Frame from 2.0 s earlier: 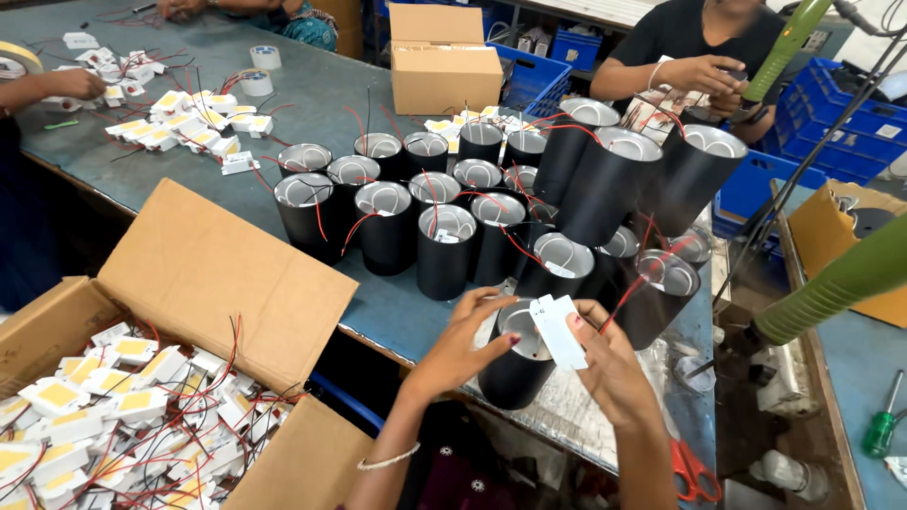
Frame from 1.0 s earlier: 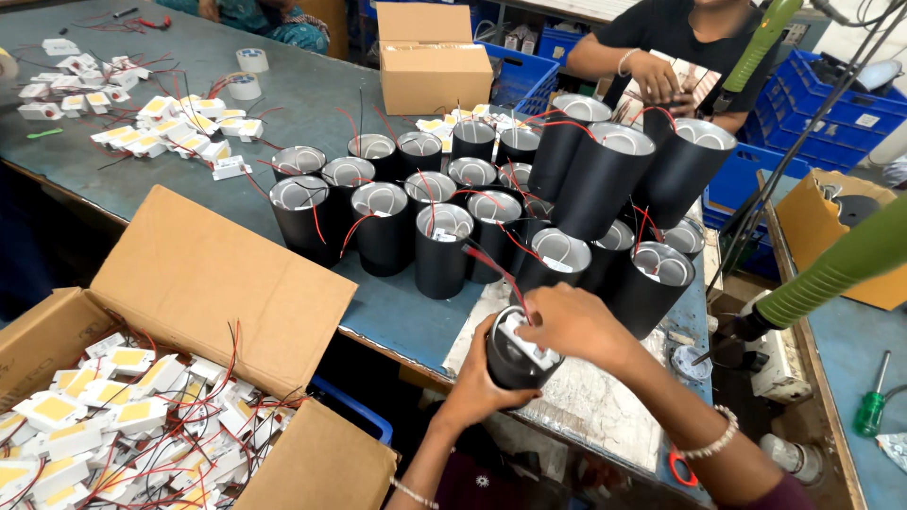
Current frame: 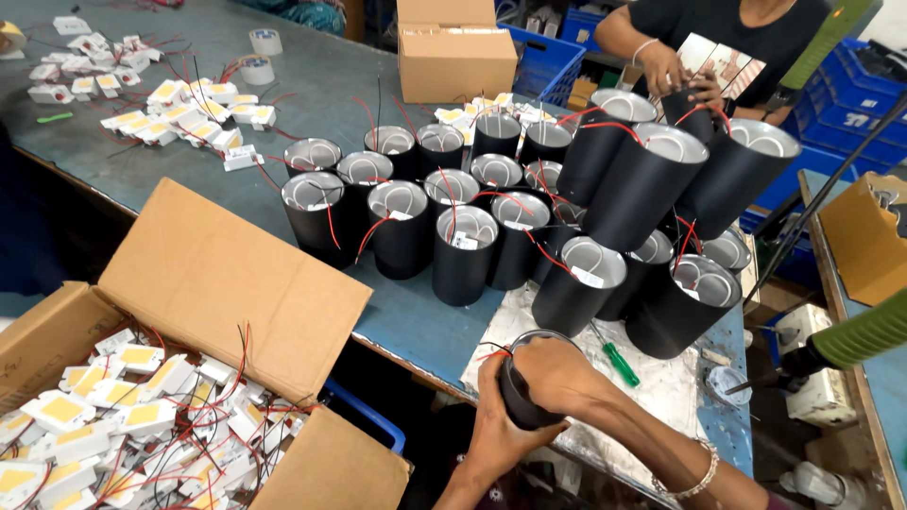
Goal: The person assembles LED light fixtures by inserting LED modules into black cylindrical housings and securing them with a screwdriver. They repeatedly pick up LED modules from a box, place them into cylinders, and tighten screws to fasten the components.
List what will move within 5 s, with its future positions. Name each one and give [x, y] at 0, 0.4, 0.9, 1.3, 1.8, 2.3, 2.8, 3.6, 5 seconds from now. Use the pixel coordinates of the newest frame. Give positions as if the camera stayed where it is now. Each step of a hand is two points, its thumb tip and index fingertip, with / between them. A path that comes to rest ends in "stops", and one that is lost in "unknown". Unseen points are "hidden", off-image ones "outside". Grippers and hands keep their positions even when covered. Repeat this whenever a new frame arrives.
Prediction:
black cylindrical housing: [530, 385] [528, 383] [535, 302] [424, 15] [436, 92] [435, 117] stops
white LED module with wires: [537, 366] [531, 365] [552, 285] hidden hidden hidden hidden hidden hidden
black cylindrical housing: [496, 136] [496, 136] [496, 136] [496, 136] [494, 137] [493, 138] [498, 131] [478, 355] [455, 328]
left hand: [565, 427]/[505, 351] [534, 420]/[495, 348] [442, 307]/[440, 306] [443, 297]/[439, 288] [447, 299]/[445, 289] [444, 317]/[443, 307] [441, 321]/[439, 313] [435, 400]/[418, 323] [539, 385]/[544, 365]
right hand: [537, 385]/[536, 381] [537, 387]/[554, 380] [555, 336]/[558, 307] [432, 43]/[442, 35] [443, 106]/[446, 86] [475, 99]/[480, 89] [499, 97]/[503, 88] [539, 394]/[548, 369] [552, 377]/[553, 377]

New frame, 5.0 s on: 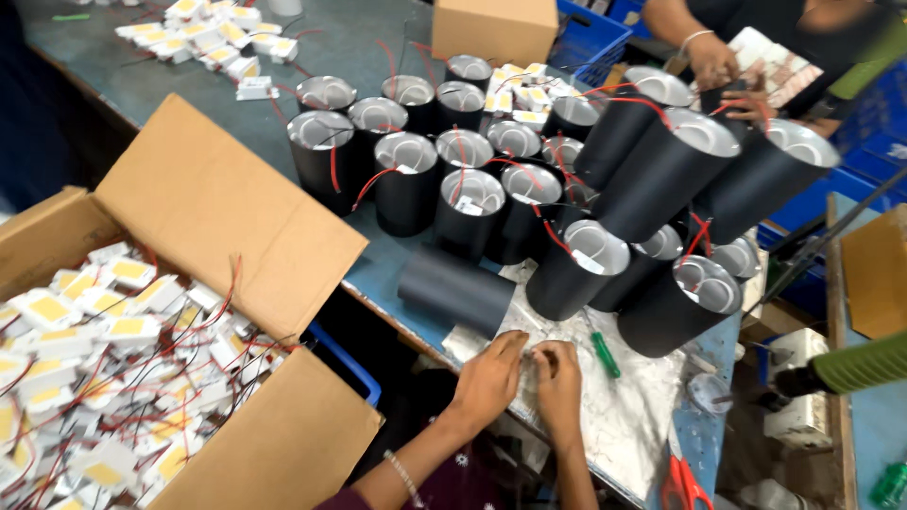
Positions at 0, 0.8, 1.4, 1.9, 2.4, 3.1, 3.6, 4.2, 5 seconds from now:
white LED module with wires: hidden hidden [231, 333] [226, 301] [588, 383] [529, 359] [532, 361] [528, 355] [522, 353]
green-handled screwdriver: [602, 350] [602, 350] [602, 350] [602, 350] [602, 350] [581, 327] [649, 352] [546, 366] [566, 360]
left hand: [521, 355]/[530, 336] [532, 351]/[528, 340] [521, 331]/[517, 331] [527, 344]/[522, 341] [518, 353]/[517, 350] [512, 352]/[512, 351] [509, 359]/[511, 356] stops
right hand: [536, 352]/[537, 352] [483, 335]/[484, 323] [223, 353]/[233, 322] [241, 291]/[226, 289] [587, 375]/[576, 361] [568, 371]/[568, 330] [663, 375]/[672, 366] [526, 379]/[544, 330] [601, 333]/[586, 372]

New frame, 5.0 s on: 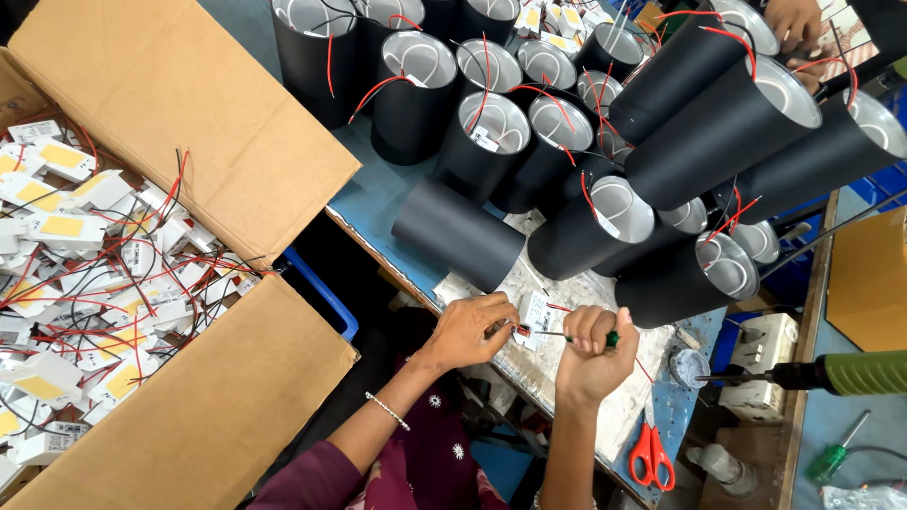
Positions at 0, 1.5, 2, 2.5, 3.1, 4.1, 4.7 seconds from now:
green-handled screwdriver: [584, 337] [569, 335] [603, 320] [548, 325] [587, 328] [606, 333] [575, 332]
left hand: [508, 327]/[512, 327] [509, 334]/[511, 330] [518, 330]/[518, 325] [518, 309]/[524, 286] [519, 317]/[518, 312] [516, 326]/[515, 316] [514, 332]/[515, 324]
right hand: [628, 312]/[604, 352] [601, 315]/[587, 350] [597, 300]/[591, 308] [531, 315]/[529, 311] [655, 298]/[611, 334] [604, 308]/[585, 326] [635, 307]/[599, 337]

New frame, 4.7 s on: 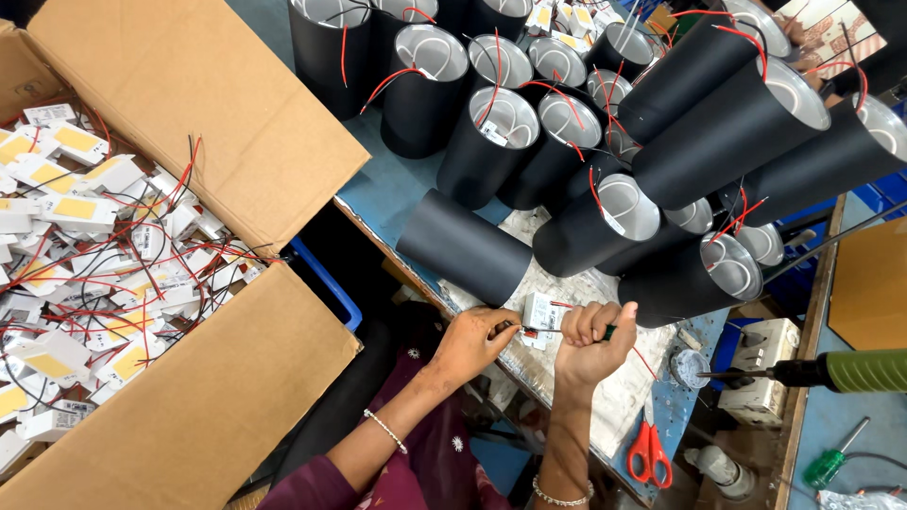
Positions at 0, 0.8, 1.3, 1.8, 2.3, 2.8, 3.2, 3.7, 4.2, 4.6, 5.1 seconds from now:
black cylindrical housing: [463, 246] [463, 246] [463, 246] [463, 246] [463, 246] [463, 246] [516, 284] [509, 304] [565, 345] [611, 353] [634, 384]
white LED module with wires: [537, 319] [539, 326] [538, 328] [539, 330] [541, 328] [552, 332] [556, 334] [568, 336] [661, 310] [705, 370] [679, 369]
green-handled screwdriver: [578, 331] [579, 342] [573, 344] [576, 348] [606, 355] [605, 376] [636, 345] [661, 364] stops
yellow adhesive backing paper: hidden hidden hidden hidden hidden hidden hidden hidden hidden [660, 336] [642, 344]
left hand: [517, 331]/[518, 322] [517, 338]/[518, 328] [518, 340]/[517, 333] [522, 345]/[520, 340] [519, 333]/[519, 334] [528, 336]/[532, 326] [510, 266]/[506, 206] [477, 332]/[528, 248] [512, 368]/[536, 264] [610, 376]/[572, 291] [612, 342]/[624, 321]
right hand: [639, 309]/[601, 338] [639, 321]/[602, 350] [630, 323]/[597, 354] [628, 326]/[599, 357] [650, 338]/[620, 358] [652, 369]/[639, 374] [628, 357]/[642, 352] [557, 331]/[573, 339] [618, 325]/[665, 286] [707, 389]/[703, 332] [688, 355]/[662, 295]

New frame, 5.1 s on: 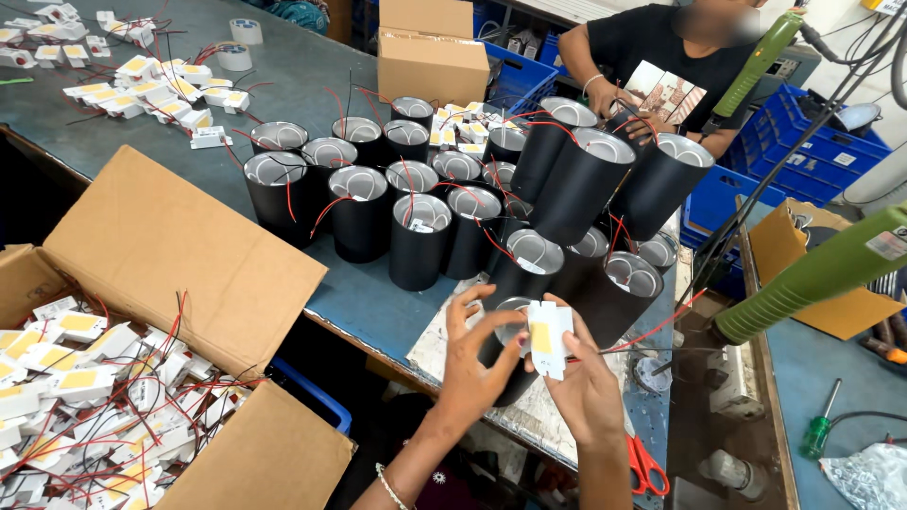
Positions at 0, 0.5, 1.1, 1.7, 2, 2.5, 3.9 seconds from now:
black cylindrical housing: [506, 354] [506, 354] [506, 354] [506, 354] [505, 354] [506, 348] [477, 342]
white LED module with wires: [548, 339] [550, 345] [561, 332] [549, 340] [522, 317] [509, 317] [477, 329]
yellow adhesive backing paper: [540, 337] [540, 348] [520, 368] [494, 322] [494, 310] [449, 322] [297, 398]
left hand: [519, 342]/[521, 323] [529, 339]/[538, 327] [503, 357]/[506, 359] [488, 308]/[486, 308] [483, 301]/[478, 296] [441, 316]/[442, 315] [294, 405]/[293, 396]
right hand: [570, 334]/[547, 299] [566, 334]/[541, 306] [584, 324]/[558, 298] [549, 345]/[547, 325] [521, 337]/[526, 307] [516, 334]/[519, 331] [467, 359]/[470, 340]

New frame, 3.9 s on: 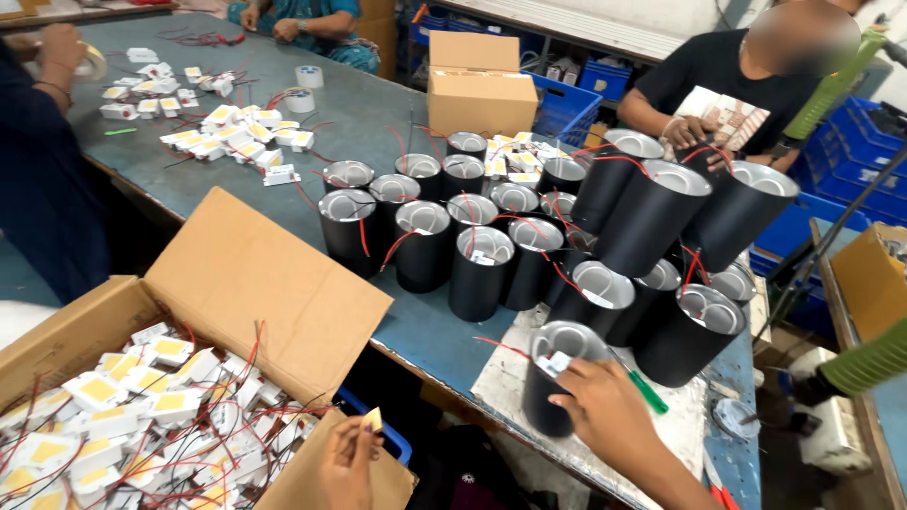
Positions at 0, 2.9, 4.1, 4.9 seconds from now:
black cylindrical housing: [561, 380] [444, 286] stops
white LED module with wires: [556, 364] [447, 275] stops
black cylindrical housing: [561, 176] [566, 89] [505, 361] [511, 365]
left hand: [369, 426]/[367, 418] [571, 85]/[562, 71] [506, 395]/[557, 338] [288, 417]/[248, 406]
right hand: [551, 397]/[553, 377] [596, 408]/[595, 412] [591, 403]/[591, 375] [585, 387]/[577, 379]

